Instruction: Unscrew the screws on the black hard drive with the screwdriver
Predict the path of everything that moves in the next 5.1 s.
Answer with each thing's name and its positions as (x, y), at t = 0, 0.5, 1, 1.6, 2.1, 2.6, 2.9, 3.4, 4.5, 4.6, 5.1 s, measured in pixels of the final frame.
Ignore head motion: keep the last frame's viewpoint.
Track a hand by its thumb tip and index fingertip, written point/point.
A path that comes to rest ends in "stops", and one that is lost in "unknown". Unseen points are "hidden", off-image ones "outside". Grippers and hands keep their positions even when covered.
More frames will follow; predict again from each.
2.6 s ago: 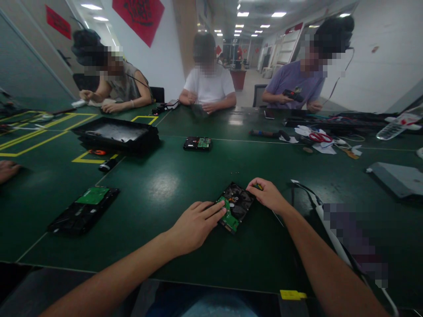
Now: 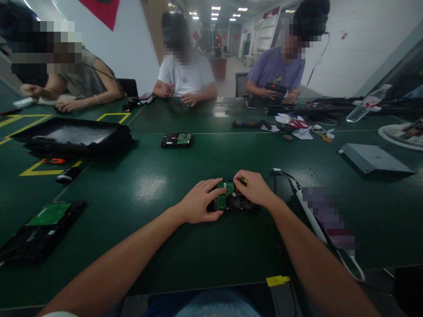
yellow and black screwdriver: (247, 183) (249, 179) (257, 167) (261, 164) (262, 168) (263, 173) (263, 168) (242, 164) (244, 171) stops
right hand: (236, 180)/(235, 183) (238, 174)/(237, 177) (255, 158)/(249, 160) (259, 154)/(252, 156) (257, 157)/(259, 150) (265, 160)/(260, 151) (261, 160)/(266, 147) (242, 156)/(251, 145) (242, 171)/(250, 152) stops

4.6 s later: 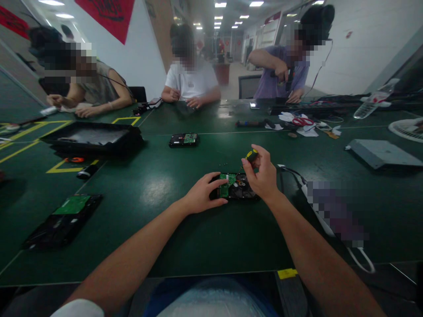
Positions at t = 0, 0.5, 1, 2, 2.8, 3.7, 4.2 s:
black hard drive with green circuit board: (236, 186) (235, 187) (235, 187) (236, 187) (235, 187) (226, 185) (221, 193)
yellow and black screwdriver: (247, 162) (245, 162) (245, 162) (248, 164) (237, 157) (229, 156) (221, 163)
left hand: (225, 203)/(229, 181) (225, 203)/(227, 180) (225, 202)/(227, 180) (225, 203)/(227, 180) (224, 204)/(226, 180) (215, 202)/(218, 180) (213, 216)/(212, 185)
right hand: (244, 163)/(252, 145) (243, 163)/(251, 144) (244, 161)/(249, 143) (242, 162)/(249, 145) (239, 154)/(237, 141) (228, 156)/(230, 142) (220, 163)/(221, 149)

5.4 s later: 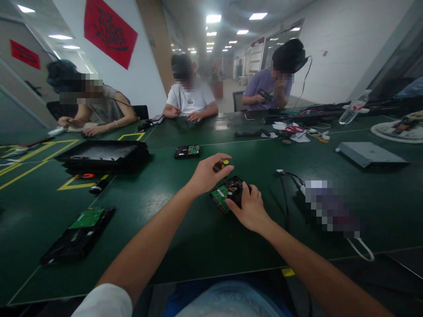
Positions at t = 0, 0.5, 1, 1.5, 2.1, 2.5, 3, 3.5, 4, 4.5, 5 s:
black hard drive with green circuit board: (229, 194) (224, 191) (225, 186) (225, 187) (222, 190) (215, 180) (221, 175) stops
yellow and black screwdriver: (223, 169) (216, 168) (213, 166) (214, 167) (211, 172) (199, 164) (214, 157) (215, 156) (216, 160) stops
left hand: (232, 167)/(231, 159) (223, 164)/(226, 161) (219, 163)/(222, 159) (222, 164)/(226, 159) (218, 170)/(221, 162) (206, 160)/(208, 154) (221, 153)/(223, 148) (221, 152)/(222, 148) (215, 147)/(217, 149) (211, 148)/(213, 149) (210, 146)/(213, 149)
right hand: (229, 199)/(244, 183) (221, 199)/(237, 177) (224, 194)/(228, 186) (213, 200)/(225, 186) (216, 206)/(224, 190) (211, 196)/(218, 178) (223, 188)/(226, 173) (228, 183)/(233, 171) (232, 177)/(236, 171) stops

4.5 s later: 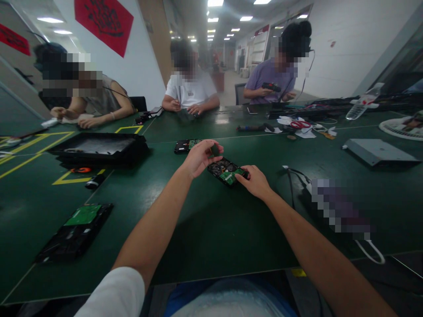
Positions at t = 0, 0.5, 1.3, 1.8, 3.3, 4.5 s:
right hand: (237, 174)/(241, 168) (238, 174)/(241, 168) (241, 174)/(242, 169) (246, 171)/(245, 171) stops

